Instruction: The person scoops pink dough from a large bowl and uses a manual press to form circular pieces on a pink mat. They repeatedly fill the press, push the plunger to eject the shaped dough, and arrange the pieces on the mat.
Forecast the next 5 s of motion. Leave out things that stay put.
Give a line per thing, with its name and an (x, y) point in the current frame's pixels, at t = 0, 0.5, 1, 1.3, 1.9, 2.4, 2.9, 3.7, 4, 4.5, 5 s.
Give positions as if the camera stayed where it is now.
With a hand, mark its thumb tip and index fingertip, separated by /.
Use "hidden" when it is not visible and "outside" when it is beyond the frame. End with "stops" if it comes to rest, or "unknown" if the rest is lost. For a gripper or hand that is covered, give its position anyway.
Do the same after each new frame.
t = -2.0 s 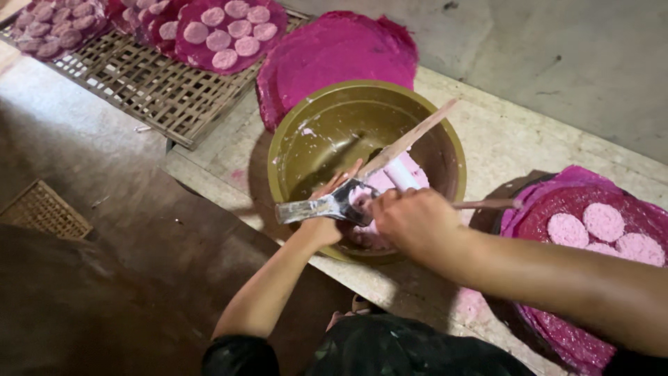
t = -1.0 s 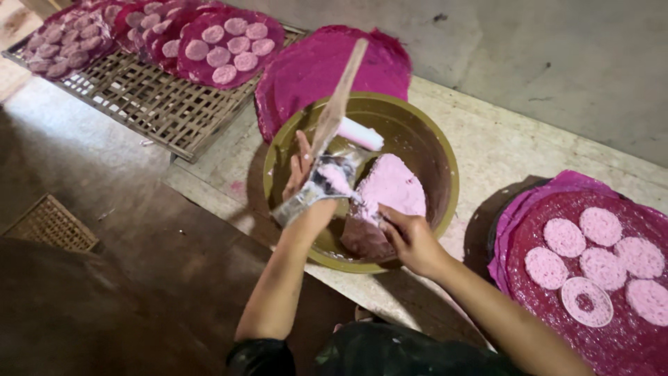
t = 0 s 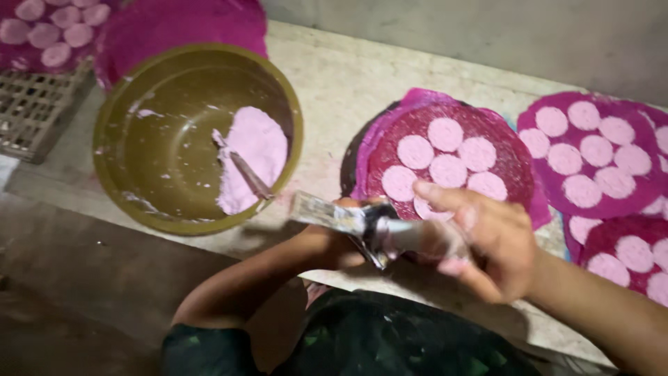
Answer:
wood and metal dough press with brass nozzle: (381, 228) (468, 182) (481, 192) (463, 187) (482, 191) (554, 201) (609, 247) (602, 245) (600, 246) (598, 249) (598, 254)
left hand: (383, 249)/(398, 228) (457, 209)/(471, 178) (414, 122)/(429, 122) (404, 119)/(419, 124) (426, 152)/(441, 165) (432, 230)/(454, 207) (428, 229)/(447, 209) (437, 225)/(446, 193) (436, 233)/(431, 180) (434, 233)/(429, 182) (435, 232)/(434, 181)
right hand: (442, 253)/(449, 208) (559, 210)/(487, 189) (533, 212)/(513, 248) (506, 212)/(495, 252) (533, 218)/(499, 239) (581, 262)/(528, 225) (621, 308)/(552, 263) (607, 305)/(554, 262) (606, 306)/(553, 262) (602, 309)/(550, 267) (604, 316)/(547, 268)

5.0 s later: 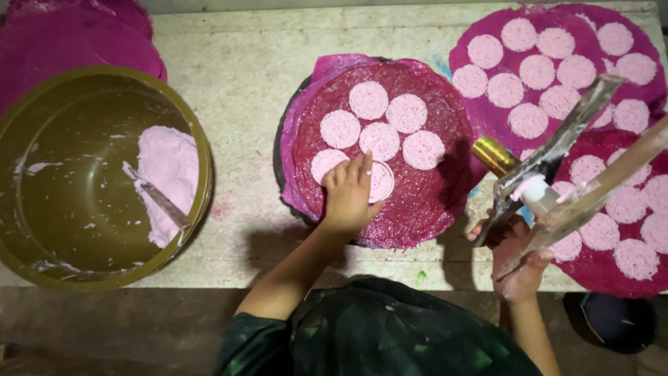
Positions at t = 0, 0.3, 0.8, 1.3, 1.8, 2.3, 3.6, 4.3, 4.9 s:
wood and metal dough press with brass nozzle: (540, 190) (545, 194) (561, 206) (539, 165) (490, 159) (425, 144) (319, 144) (330, 146) (424, 132)
white ring mold: (374, 182) (386, 178) (323, 179) stops
round tray with red and pink mats: (379, 153) (379, 153) (379, 153) (377, 144) (375, 143) (366, 142) stops
left hand: (384, 204)/(369, 153) (395, 203)/(373, 150) (373, 207)/(333, 171) (297, 175)/(280, 157) (304, 161)/(270, 133) (333, 169)/(299, 126) (233, 117)/(249, 119) (246, 119)/(262, 118) (346, 200)/(305, 155)
right hand: (549, 256)/(498, 214) (555, 259)/(497, 218) (573, 269)/(514, 225) (557, 235)/(502, 192) (513, 219)/(464, 189) (466, 185)/(423, 179) (360, 148)/(377, 165) (371, 144)/(395, 170) (464, 177)/(426, 178)

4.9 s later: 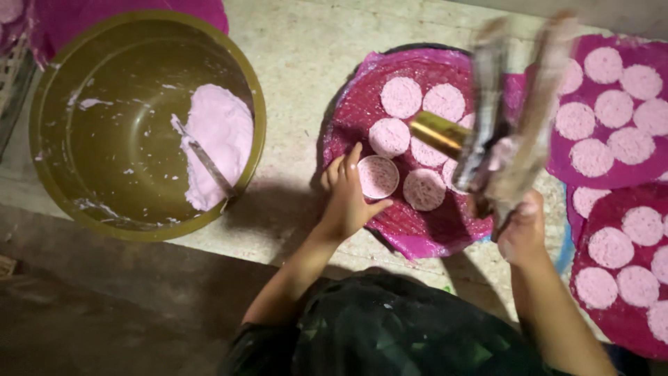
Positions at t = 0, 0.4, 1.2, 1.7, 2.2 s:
wood and metal dough press with brass nozzle: (496, 151) (563, 182) (280, 75) (278, 89) (278, 89)
white ring mold: (377, 178) (375, 175) (285, 223) (287, 227) hidden
left hand: (387, 200)/(357, 147) (387, 199)/(350, 147) (306, 239)/(275, 195) (336, 147)/(336, 125) (353, 120)/(342, 99)
right hand: (532, 208)/(482, 197) (576, 248)/(529, 208) (274, 94)/(291, 82) (482, 116)/(495, 103) (498, 137)/(521, 130)

